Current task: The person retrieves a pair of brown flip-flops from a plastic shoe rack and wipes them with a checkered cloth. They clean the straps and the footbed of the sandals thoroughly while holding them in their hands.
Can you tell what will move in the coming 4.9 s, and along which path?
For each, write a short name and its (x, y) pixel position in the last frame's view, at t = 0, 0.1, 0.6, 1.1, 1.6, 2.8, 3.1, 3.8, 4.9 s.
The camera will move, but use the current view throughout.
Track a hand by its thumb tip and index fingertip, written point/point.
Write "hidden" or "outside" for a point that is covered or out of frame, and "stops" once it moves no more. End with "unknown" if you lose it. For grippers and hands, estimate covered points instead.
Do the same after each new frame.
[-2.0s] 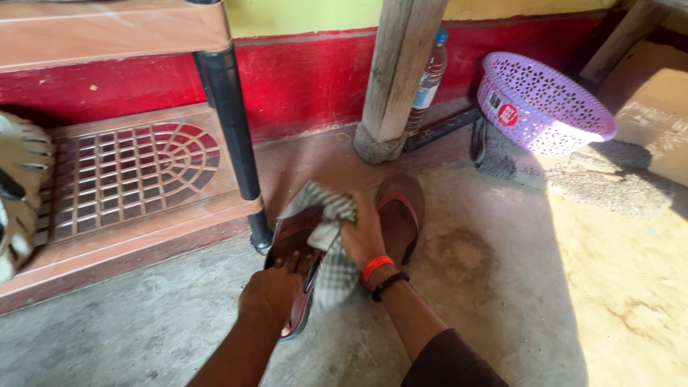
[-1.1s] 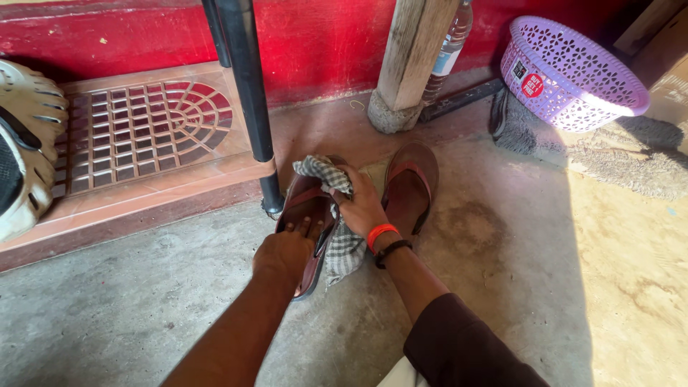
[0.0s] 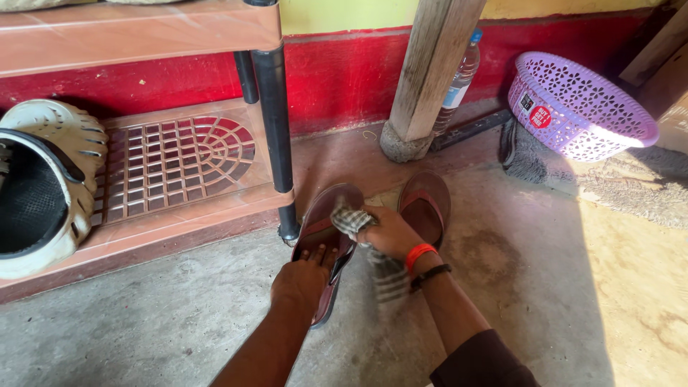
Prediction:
checkered cloth: (363, 239) (361, 239) (353, 237) (355, 246) (344, 222) (343, 240) (356, 244) (357, 239) (312, 201)
left hand: (306, 306)/(332, 248) (307, 300)/(332, 247) (311, 291)/(332, 247) (312, 286)/(332, 245) (316, 285)/(331, 246) (309, 295)/(331, 245) (305, 303)/(331, 246) (317, 289)/(331, 246) (314, 285)/(320, 266)
right hand: (358, 235)/(353, 221) (356, 236)/(353, 222) (339, 236)/(345, 210) (341, 222)/(346, 204) (344, 217)/(354, 184) (345, 234)/(344, 210) (352, 234)/(350, 213) (361, 214)/(366, 199) (318, 224)/(307, 206)

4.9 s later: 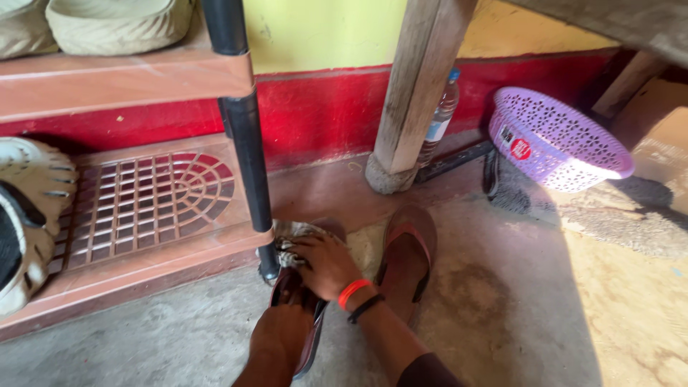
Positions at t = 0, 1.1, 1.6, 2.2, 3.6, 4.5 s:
checkered cloth: (292, 241) (332, 216) (304, 234) (329, 281) (294, 274) (309, 257)
left hand: (297, 328)/(303, 307) (298, 326)/(313, 287) (306, 325)/(310, 285) (286, 368)/(314, 286) (299, 332)/(311, 285) (299, 329)/(310, 292)
right hand: (299, 265)/(288, 246) (341, 238)/(343, 216) (339, 260)/(319, 233) (324, 265)/(325, 240) (319, 286)/(301, 268) (329, 284)/(314, 256)

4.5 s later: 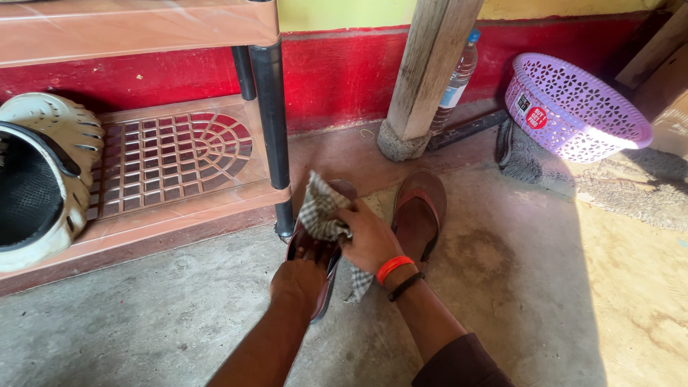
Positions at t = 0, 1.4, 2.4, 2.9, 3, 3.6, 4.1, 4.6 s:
checkered cloth: (326, 213) (325, 234) (334, 223) (344, 237) (337, 237) (344, 237) (352, 240) (344, 255)
left hand: (314, 281)/(324, 249) (313, 276)/(322, 251) (342, 293)/(299, 222) (337, 281)/(311, 237) (337, 282)/(309, 239) (337, 280)/(312, 239) (329, 274)/(314, 238) (334, 278)/(318, 241)
right hand: (344, 239)/(331, 212) (340, 245)/(324, 220) (337, 238)/(336, 214) (345, 231)/(342, 205) (341, 239)/(333, 214) (344, 233)/(341, 210) (353, 213)/(355, 196) (344, 227)/(343, 215)

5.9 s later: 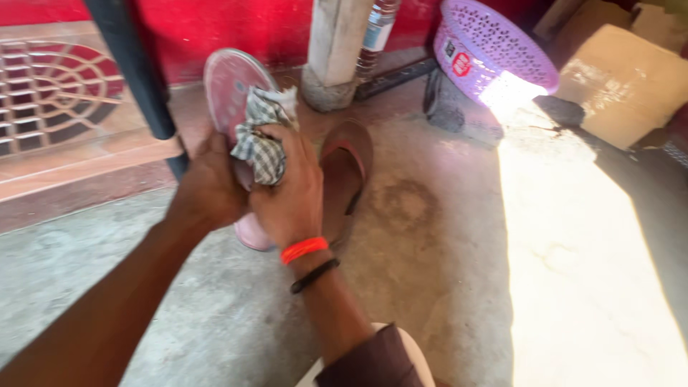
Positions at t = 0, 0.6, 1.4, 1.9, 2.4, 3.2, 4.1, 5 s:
brown flip-flop: (241, 145) (234, 140) (225, 123) (232, 123) (251, 122) (332, 124) (253, 128) (226, 126)
checkered cloth: (263, 137) (262, 109) (288, 200) (284, 232) (293, 87) (259, 104) (292, 152) (277, 200)
left hand: (262, 185)/(228, 134) (255, 175)/(226, 145) (265, 171)/(204, 125) (260, 170)/(218, 135) (267, 175)/(245, 140) (286, 185)/(274, 157) (249, 188)/(234, 139) (256, 181)/(219, 148)
right hand: (259, 168)/(264, 129) (259, 152)/(257, 106) (284, 178)/(293, 174) (273, 182)/(275, 183) (273, 114)/(303, 60) (261, 141)/(255, 93) (305, 129)/(314, 119) (278, 153)/(285, 137)

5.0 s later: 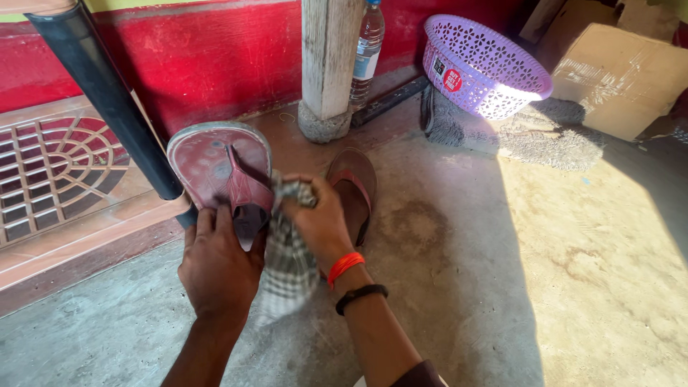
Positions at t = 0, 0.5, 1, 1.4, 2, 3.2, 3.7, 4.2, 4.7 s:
brown flip-flop: (230, 185) (232, 184) (232, 189) (230, 189) (232, 187) (244, 183) (231, 183) (233, 189) (247, 189)
checkered cloth: (286, 249) (287, 234) (286, 243) (285, 266) (287, 229) (290, 213) (279, 222) (289, 246) (288, 254)
left hand: (264, 234)/(225, 207) (264, 234)/(227, 208) (265, 232)/(226, 206) (265, 231)/(225, 206) (262, 234)/(227, 209) (261, 207)/(229, 197) (252, 209)/(222, 209) (254, 209)/(222, 205) (268, 216)/(238, 213)
right hand: (282, 204)/(287, 186) (291, 211)/(290, 198) (285, 215)/(282, 205) (283, 224)/(282, 217) (287, 191)/(290, 185) (295, 194)/(296, 190) (279, 208)/(281, 197) (290, 206)/(292, 210) (288, 207)/(289, 213)

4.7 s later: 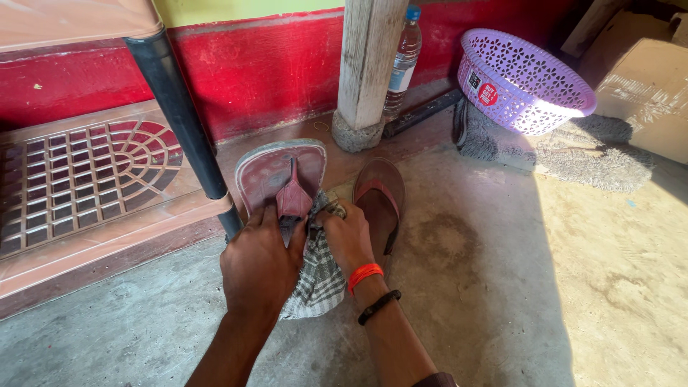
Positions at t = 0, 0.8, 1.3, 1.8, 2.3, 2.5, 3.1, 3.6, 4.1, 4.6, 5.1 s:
brown flip-flop: (285, 196) (287, 195) (286, 195) (287, 194) (282, 249) (273, 267) (283, 267) (286, 272) (288, 271) (288, 268) (288, 265)
checkered cloth: (318, 260) (319, 260) (320, 260) (322, 251) (325, 245) (340, 227) (286, 225) (286, 205) (266, 220) (292, 235) (321, 257)
left hand: (303, 222)/(275, 218) (305, 223)/(275, 218) (304, 222)/(275, 217) (305, 221)/(273, 215) (299, 244)/(266, 233) (278, 271)/(243, 237) (282, 296)/(285, 244) (283, 317)/(291, 256) (280, 323)/(288, 255) (287, 330)/(291, 255) (287, 328)/(292, 253)
right hand: (321, 215)/(321, 220) (322, 216)/(322, 222) (321, 216)/(322, 220) (320, 208)/(322, 211) (333, 199)/(332, 199) (360, 188)/(366, 184) (290, 232)/(280, 213) (284, 228)/(283, 208) (291, 239)/(269, 226) (305, 223)/(303, 220) (316, 245)/(314, 235)

